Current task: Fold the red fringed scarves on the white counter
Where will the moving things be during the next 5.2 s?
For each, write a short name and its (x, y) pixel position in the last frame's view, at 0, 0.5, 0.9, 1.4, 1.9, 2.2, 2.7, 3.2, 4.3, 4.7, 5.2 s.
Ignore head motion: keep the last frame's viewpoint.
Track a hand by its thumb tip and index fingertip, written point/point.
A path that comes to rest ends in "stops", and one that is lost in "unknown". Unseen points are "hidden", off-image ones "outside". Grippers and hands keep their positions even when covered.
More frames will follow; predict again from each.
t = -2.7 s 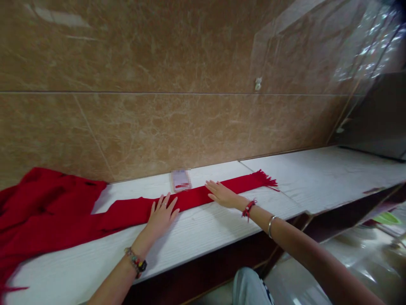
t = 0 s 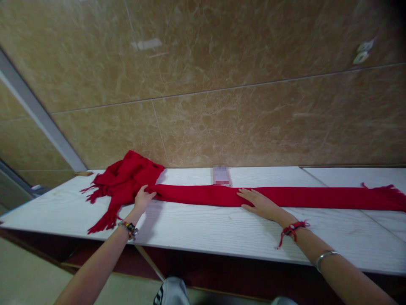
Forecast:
long folded red fringed scarf: (246, 197) (245, 197) (244, 198) (246, 198) (247, 197) (247, 197) (246, 197) (249, 205) (245, 202) stops
right hand: (242, 206)/(236, 194) (242, 206)/(237, 194) (242, 207)/(237, 195) (242, 206)/(237, 195) (243, 205)/(237, 194) (243, 205)/(237, 194) (239, 205)/(232, 196) (247, 212)/(238, 204) (240, 191)/(239, 192) (240, 193)/(233, 189) (194, 215)/(189, 204)

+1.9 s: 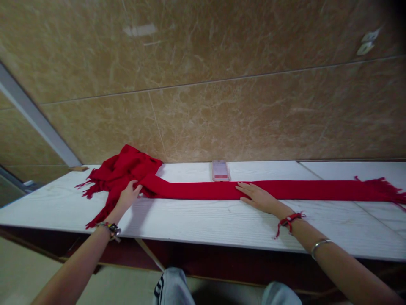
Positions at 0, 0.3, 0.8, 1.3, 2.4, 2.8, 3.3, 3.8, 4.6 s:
left hand: (139, 188)/(138, 181) (139, 193)/(138, 185) (162, 193)/(164, 184) (161, 203)/(165, 195) (162, 190)/(161, 192) (158, 190)/(161, 189) (162, 197)/(166, 189) (156, 204)/(162, 195) (162, 196)/(167, 190)
right hand: (241, 199)/(235, 188) (241, 198)/(235, 188) (237, 198)/(230, 190) (245, 205)/(236, 197) (238, 185)/(237, 186) (238, 187)/(231, 183) (193, 208)/(188, 198) (183, 214)/(180, 198) (271, 191)/(263, 186)

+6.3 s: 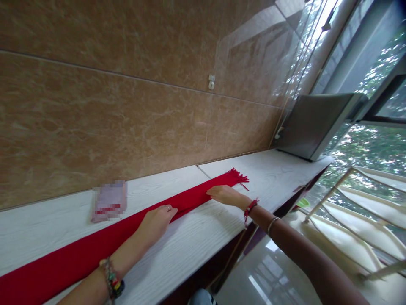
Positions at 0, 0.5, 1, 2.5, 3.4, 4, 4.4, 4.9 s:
long folded red fringed scarf: (151, 218) (152, 217) (151, 218) (151, 219) (145, 224) stops
left hand: (168, 215)/(177, 213) (170, 211)/(175, 211) (170, 215)/(176, 214) (151, 233)/(169, 220) (147, 228)/(162, 226) (151, 224)/(166, 217) (153, 220)/(167, 217) (167, 204)/(169, 201)
right hand: (212, 197)/(207, 195) (207, 198)/(202, 198) (208, 197)/(208, 198) (230, 186)/(229, 189) (178, 213)/(170, 204) (175, 225)/(169, 214) (177, 225)/(171, 214) (180, 220)/(172, 217)

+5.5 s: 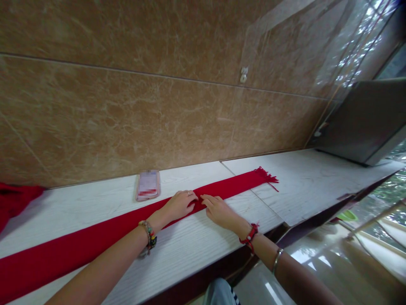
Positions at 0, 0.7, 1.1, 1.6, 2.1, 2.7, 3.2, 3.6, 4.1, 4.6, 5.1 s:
long folded red fringed scarf: (176, 208) (171, 212) (169, 214) (168, 217) (164, 220) (166, 220) (167, 219) (171, 214) (176, 206) stops
left hand: (194, 203)/(199, 202) (159, 237)/(169, 222) (74, 280)/(97, 251) outside/(18, 273) outside/(1, 299) outside (1, 289)/(20, 262) unknown
right hand: (208, 208)/(202, 205) (188, 218)/(183, 203) (177, 223)/(172, 208) (128, 253)/(121, 237) (107, 253)/(94, 257) (104, 264)/(104, 266) (41, 290)/(47, 260) (174, 221)/(171, 206) (201, 208)/(197, 195) (214, 203)/(207, 199) (212, 199)/(208, 197)

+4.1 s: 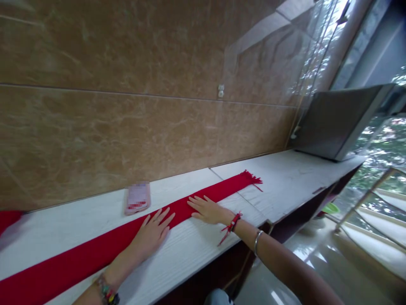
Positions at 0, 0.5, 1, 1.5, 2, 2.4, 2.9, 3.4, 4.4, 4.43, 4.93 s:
left hand: (168, 227)/(175, 215) (189, 211)/(193, 208) (187, 208)/(190, 209) (184, 198)/(186, 201) (184, 200)/(187, 202) (184, 204)/(193, 201) (192, 206)/(191, 208) (189, 203)/(196, 205) (187, 204)/(197, 205) (187, 205)/(198, 204) (181, 217)/(193, 208)
right hand: (192, 215)/(187, 203) (204, 209)/(197, 205) (202, 205)/(198, 204) (203, 211)/(196, 209) (202, 212)/(194, 209) (201, 212)/(197, 212) (202, 211)/(198, 208) (202, 212)/(196, 208) (205, 211)/(201, 211) (205, 210)/(201, 210) (207, 208)/(200, 203)

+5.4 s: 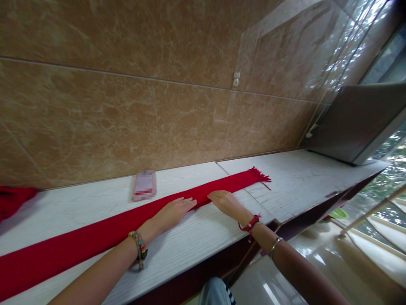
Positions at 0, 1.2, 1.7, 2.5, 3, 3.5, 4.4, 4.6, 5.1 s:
long folded red fringed scarf: (173, 206) (179, 202) (186, 196) (185, 198) (186, 197) (181, 200) (167, 214) stops
left hand: (187, 209)/(198, 204) (197, 205)/(199, 197) (229, 189)/(229, 189) (230, 193)/(230, 191) (231, 196)/(233, 190) (219, 212)/(228, 205) (86, 262)/(98, 239) (47, 289)/(65, 258) outside
right hand: (212, 200)/(207, 199) (244, 183)/(241, 177) (252, 180)/(250, 178) (259, 181)/(257, 184) (232, 181)/(228, 174) (244, 178)/(241, 172) (153, 222)/(149, 207) (106, 256)/(105, 233) (54, 283)/(56, 257)

